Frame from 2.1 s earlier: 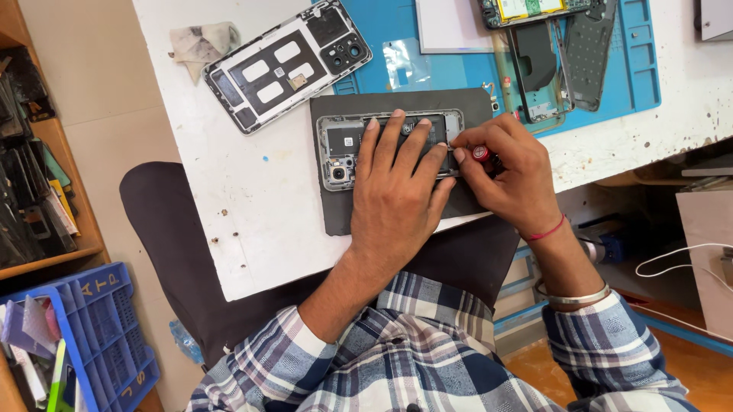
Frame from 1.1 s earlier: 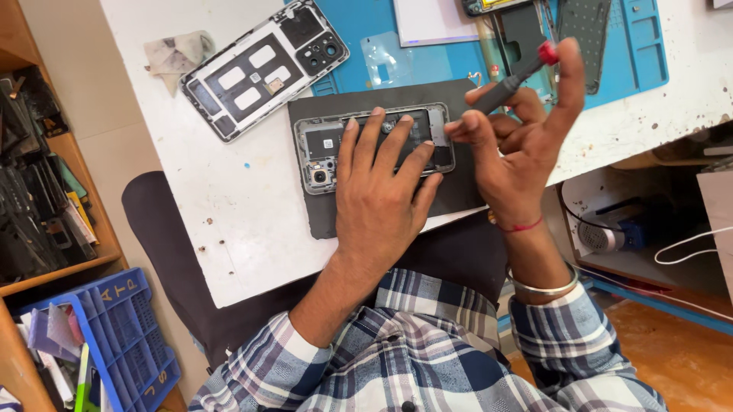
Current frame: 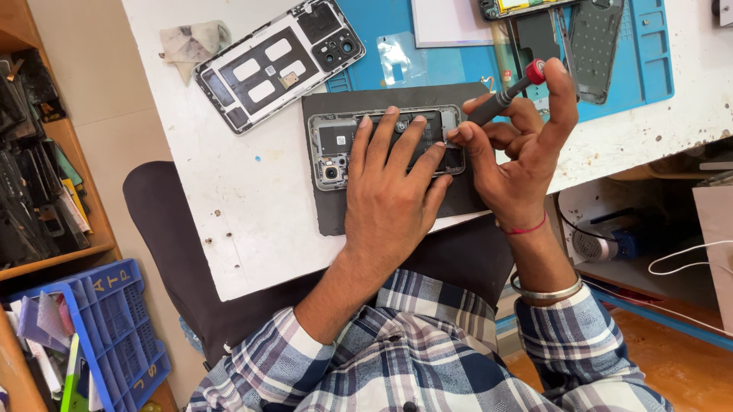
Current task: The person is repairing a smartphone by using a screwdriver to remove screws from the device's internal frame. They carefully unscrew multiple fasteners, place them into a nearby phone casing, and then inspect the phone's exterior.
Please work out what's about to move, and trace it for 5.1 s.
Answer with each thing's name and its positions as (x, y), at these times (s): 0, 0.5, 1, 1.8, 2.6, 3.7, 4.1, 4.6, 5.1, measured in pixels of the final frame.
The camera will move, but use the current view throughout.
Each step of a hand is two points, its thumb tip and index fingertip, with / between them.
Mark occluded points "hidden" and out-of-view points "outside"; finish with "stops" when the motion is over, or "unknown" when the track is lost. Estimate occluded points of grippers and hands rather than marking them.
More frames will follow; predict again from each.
grey precision screwdriver with red cap: (496, 104) (495, 116) (496, 121) (491, 127) (490, 118) (508, 124) (501, 132) (491, 127) (415, 51)
right hand: (461, 127)/(549, 77) (461, 135)/(548, 95) (463, 138)/(546, 99) (461, 137)/(538, 102) (459, 134)/(496, 104) (469, 142)/(516, 98) (469, 142)/(506, 114) (474, 145)/(500, 107) (415, 74)/(386, 38)

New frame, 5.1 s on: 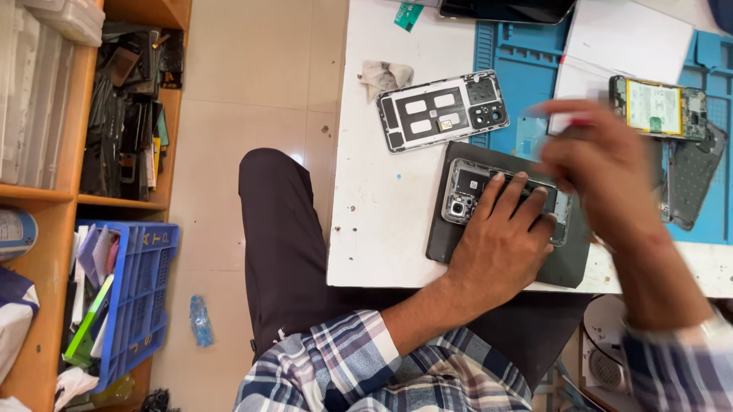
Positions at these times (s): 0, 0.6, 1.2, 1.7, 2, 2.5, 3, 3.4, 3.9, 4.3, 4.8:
grey precision screwdriver with red cap: (567, 135) (452, 101) (453, 100) (431, 103) (463, 87) (599, 220) (586, 222) (582, 222) (633, 211) (614, 214) (629, 176)
left hand: (548, 250)/(546, 220) (540, 234)/(538, 216) (539, 234)/(536, 220) (537, 237)/(537, 220) (541, 248)/(541, 213) (543, 251)/(547, 215) (543, 250)/(547, 215) (543, 247)/(547, 213) (542, 245)/(544, 212) (547, 252)/(543, 229) (539, 277)/(536, 246)
right hand: (560, 152)/(544, 117) (441, 104)/(424, 91) (431, 108)/(429, 102) (421, 109)/(430, 101) (450, 97)/(460, 89) (563, 209)/(565, 206) (554, 204)/(560, 199) (554, 206)/(558, 196) (635, 203)/(671, 174) (586, 219)/(675, 210) (590, 192)/(698, 179)

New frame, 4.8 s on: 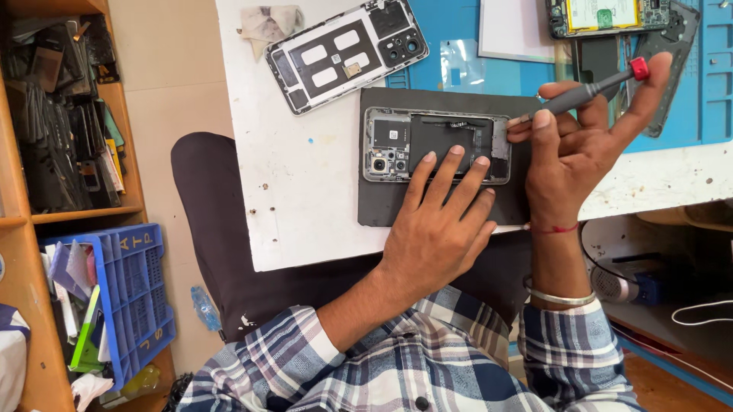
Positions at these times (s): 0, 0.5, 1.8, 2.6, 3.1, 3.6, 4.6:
grey precision screwdriver with red cap: (578, 96) (568, 109) (542, 116) (533, 109) (565, 123) (571, 127) (533, 117)
right hand: (540, 123)/(654, 85) (528, 127)/(640, 103) (548, 118)/(603, 87) (511, 124)/(550, 93) (529, 127)/(654, 99) (531, 123)/(657, 111) (518, 113)/(561, 93)

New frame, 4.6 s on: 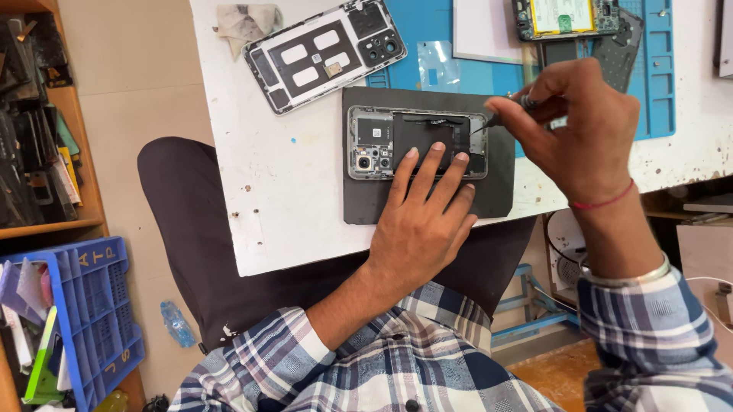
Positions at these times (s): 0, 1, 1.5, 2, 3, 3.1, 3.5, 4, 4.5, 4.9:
grey precision screwdriver with red cap: (512, 111) (516, 113) (528, 112) (522, 116) (527, 107) (531, 104) (510, 189) (510, 202) (511, 203) (541, 160)
white and black phone back cover: (325, 54) (325, 54) (325, 54) (325, 54) (325, 54) (325, 54) (325, 54) (351, 54) (357, 9) outside
left hand: (472, 219)/(466, 188) (473, 223)/(467, 191) (475, 223)/(468, 191) (475, 223)/(467, 191) (476, 221)/(467, 190) (477, 224)/(470, 192) (333, 55)/outside (346, 83)/(324, 31) (326, 8)/(324, 7) (328, 19)/(308, 8)
right hand: (497, 108)/(537, 87) (490, 123)/(533, 96) (499, 120)/(532, 97) (501, 125)/(533, 96) (506, 106)/(535, 76) (515, 106)/(555, 54) (524, 167)/(578, 138) (511, 187)/(563, 147) (512, 187)/(561, 153) (492, 167)/(521, 114)

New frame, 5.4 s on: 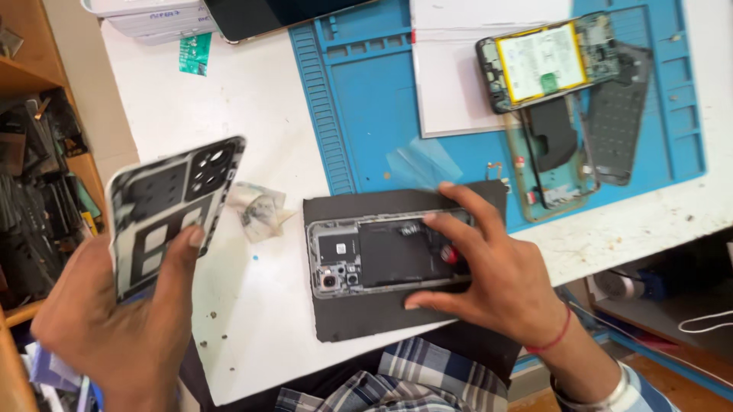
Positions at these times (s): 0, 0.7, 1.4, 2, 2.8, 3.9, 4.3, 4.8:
grey precision screwdriver with red cap: (455, 259) (452, 258) (438, 351) (445, 315) (402, 330) (424, 191) (419, 184) (419, 184)
smartphone with exposed internal frame: (392, 253) (375, 252) (366, 375) (366, 375) (366, 375) (366, 375) (338, 276) (330, 279)
white and black phone back cover: (172, 217) (203, 208) (359, 279) (348, 302) (312, 353) (251, 208) (271, 173) (271, 173)
left hand: (190, 237)/(164, 231) (238, 240)/(213, 225) (332, 311)/(319, 248) (270, 270)/(286, 253) (283, 345)/(302, 275) (236, 163)/(229, 157) (190, 153)/(163, 122) (170, 205)/(159, 181)
right hand: (411, 305)/(433, 216) (405, 296)/(426, 208) (386, 324)/(395, 307) (406, 311)/(390, 311) (370, 335)/(360, 326) (423, 187)/(417, 149) (429, 271)/(437, 252) (422, 285)/(446, 256)

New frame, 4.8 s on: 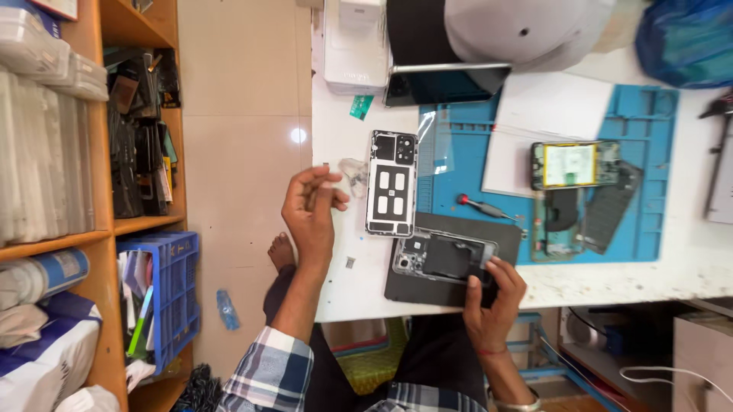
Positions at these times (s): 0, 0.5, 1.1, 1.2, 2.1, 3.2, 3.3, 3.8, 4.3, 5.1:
smartphone with exposed internal frame: (444, 256) (447, 307) outside outside hidden hidden hidden hidden hidden hidden
small SIM card tray: (349, 263) hidden hidden hidden (726, 225) outside outside outside outside outside
left hand: (331, 187)/(329, 171) (351, 276)/(346, 263) (357, 254)/(357, 250) (370, 253)/(368, 249) unknown
right hand: (468, 277)/(490, 262) (437, 298)/(451, 238) (620, 368)/(512, 320) (678, 396)/(547, 325) outside outside outside outside outside unknown

